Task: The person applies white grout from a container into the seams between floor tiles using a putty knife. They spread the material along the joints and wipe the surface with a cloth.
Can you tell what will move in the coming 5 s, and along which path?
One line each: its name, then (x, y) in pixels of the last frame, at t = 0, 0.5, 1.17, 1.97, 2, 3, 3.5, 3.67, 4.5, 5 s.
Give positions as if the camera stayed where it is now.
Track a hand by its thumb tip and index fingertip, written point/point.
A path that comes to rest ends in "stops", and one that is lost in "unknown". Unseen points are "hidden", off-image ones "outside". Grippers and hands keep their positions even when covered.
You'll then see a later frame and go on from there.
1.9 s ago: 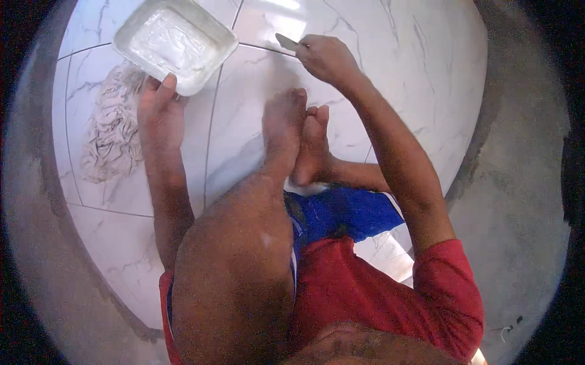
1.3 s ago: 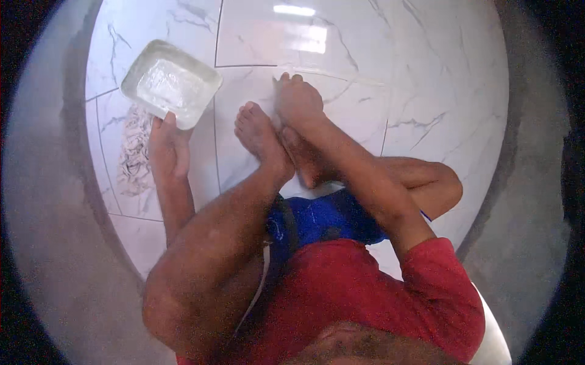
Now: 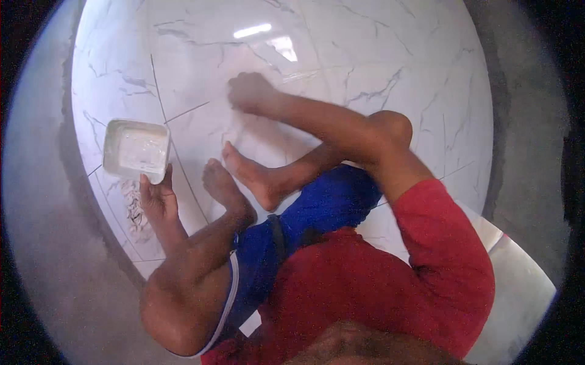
white plastic grout container: (137, 151) (106, 13) (53, 208) (83, 232) (83, 231) (86, 224) (91, 224) (97, 223) (96, 232) (96, 228)
putty knife: (231, 88) outside (83, 154) (103, 197) (99, 195) (95, 226) (104, 231) (110, 232) (106, 198) (101, 200)
left hand: (140, 176)/(140, 161) (97, 23)/(104, 24) (57, 226)/(59, 210) (91, 247)/(91, 233) (91, 245)/(91, 232) (100, 240)/(93, 229) (111, 241)/(97, 236) (116, 240)/(102, 235) (108, 242)/(103, 238) (109, 240)/(104, 235)
right hand: (239, 101)/(241, 99) outside (89, 156)/(84, 145) (104, 197)/(102, 189) (98, 197)/(99, 188) (99, 229)/(102, 224) (104, 232)/(111, 232) (108, 227)/(112, 232) (116, 199)/(107, 198) (107, 201)/(101, 197)

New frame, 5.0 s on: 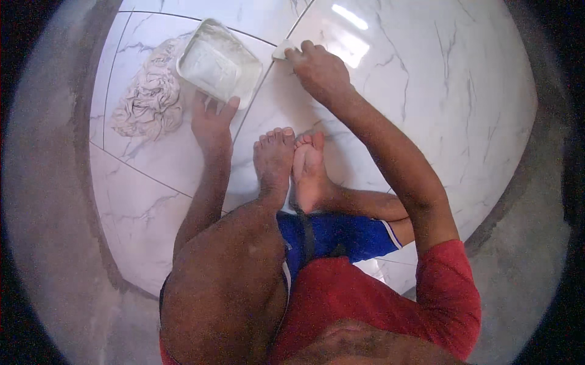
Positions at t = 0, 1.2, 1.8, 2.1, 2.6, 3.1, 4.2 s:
white plastic grout container: (219, 63) (211, 64) (207, 60) (204, 65) (208, 62) (206, 62) (201, 67)
putty knife: (286, 52) (268, 52) (270, 38) (293, 61) (292, 47) (295, 48) (307, 65)
left hand: (236, 101)/(209, 83) (230, 98)/(204, 80) (226, 97)/(198, 81) (224, 101)/(197, 85) (226, 98)/(202, 80) (224, 97)/(200, 80) (221, 100)/(198, 84)
right hand: (302, 66)/(292, 52) (280, 64)/(283, 50) (284, 49)/(279, 38) (310, 73)/(303, 63) (310, 61)/(306, 51) (305, 52)/(312, 48) (320, 76)/(319, 68)

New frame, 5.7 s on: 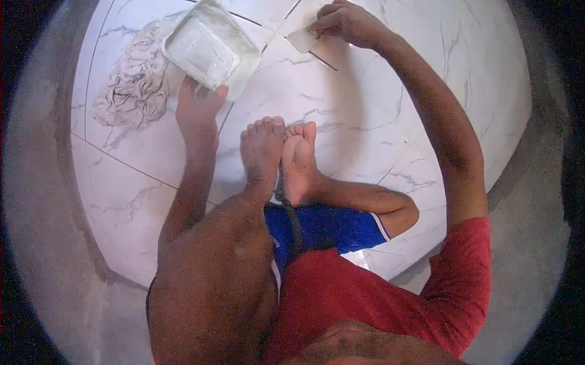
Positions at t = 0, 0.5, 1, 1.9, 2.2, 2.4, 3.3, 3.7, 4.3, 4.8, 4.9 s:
white plastic grout container: (211, 48) (218, 43) (247, 43) (249, 40) (247, 39) (244, 39) (241, 39) (224, 42) (214, 40) (203, 49) (205, 48)
putty knife: (308, 36) (312, 50) (322, 71) (281, 43) (278, 35) (279, 25) (287, 53) (353, 44) (313, 38) (323, 31) (304, 26)
left hand: (224, 87)/(200, 67) (230, 83)/(209, 62) (255, 90)/(228, 60) (262, 91)/(229, 59) (260, 89)/(230, 59) (258, 88)/(229, 60) (246, 87)/(220, 59) (231, 85)/(203, 63) (223, 84)/(195, 65) (215, 87)/(192, 67) (216, 85)/(192, 66)
right hand: (329, 32)/(321, 27) (330, 61)/(326, 54) (335, 78)/(337, 65) (299, 48)/(305, 42) (288, 42)/(295, 31) (285, 34)/(294, 22) (301, 45)/(304, 39) (379, 45)/(369, 42) (332, 40)/(323, 27) (340, 31)/(331, 24) (326, 27)/(317, 18)

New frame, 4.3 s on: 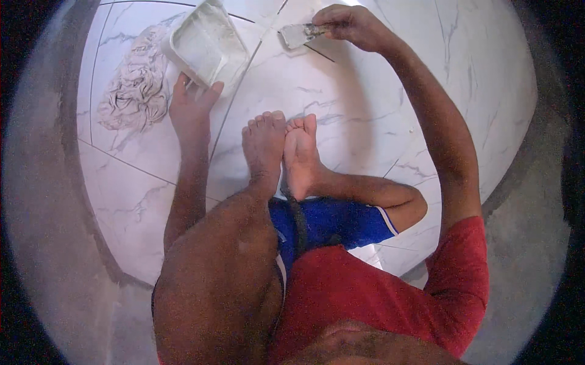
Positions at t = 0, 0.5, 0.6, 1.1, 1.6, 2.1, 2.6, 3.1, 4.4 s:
white plastic grout container: (206, 45) (196, 54) (198, 53) (203, 52) (203, 50) (202, 51) (207, 50) (208, 47) (202, 49)
putty knife: (303, 34) (312, 26) (291, 23) (320, 54) (318, 43) (322, 29) (334, 67) (303, 80) (312, 55)
right hand: (321, 34)/(311, 22) (328, 24)/(320, 18) (313, 22)/(304, 13) (334, 67)/(330, 57) (337, 44)/(328, 33) (343, 32)/(330, 25) (346, 82)/(344, 67) (310, 100)/(319, 84) (336, 64)/(323, 55)

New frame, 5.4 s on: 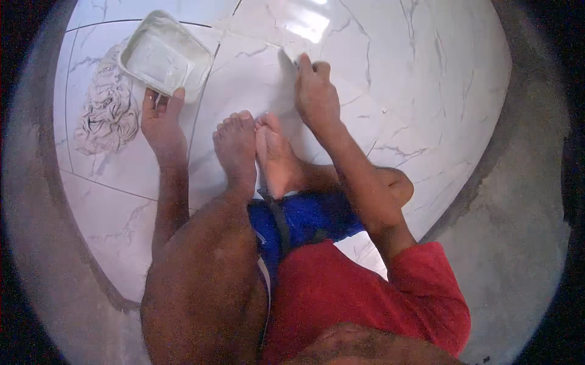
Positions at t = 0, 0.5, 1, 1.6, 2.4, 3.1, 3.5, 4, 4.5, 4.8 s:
white plastic grout container: (166, 56) (171, 54) (172, 53) (169, 52) (166, 55) (174, 51) (167, 55) (173, 54) (177, 53) (179, 51)
putty knife: (293, 57) (310, 47) (292, 48) (282, 23) (240, 28) (297, 29) (337, 77) (369, 90) (396, 103) (387, 99)
right hand: (299, 78)/(303, 61) (312, 65)/(319, 53) (297, 66)/(303, 59) (288, 34)/(293, 27) (256, 37)/(255, 30) (308, 41)/(313, 35) (346, 81)/(349, 76) (308, 73)/(309, 67) (402, 110)/(401, 104) (394, 108)/(396, 103)

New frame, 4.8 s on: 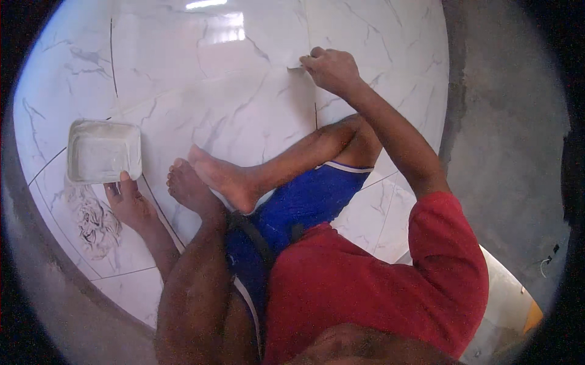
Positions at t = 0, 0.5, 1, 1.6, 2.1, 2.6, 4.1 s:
white plastic grout container: (104, 151) (106, 145) (103, 152) (102, 164) (102, 148) stops
putty knife: (298, 64) (319, 87) (284, 84) (329, 94) (319, 110) (330, 106) (334, 109)
left hand: (121, 174)/(111, 169) (124, 169)/(112, 163) (122, 178)/(109, 173) (122, 186)/(111, 181) (119, 170)/(110, 165) stops
right hand: (309, 67)/(309, 61) (333, 90)/(330, 86) (295, 79)/(294, 87) (340, 97)/(341, 90) (328, 121)/(332, 115) (345, 111)/(342, 102) (345, 112)/(342, 104)

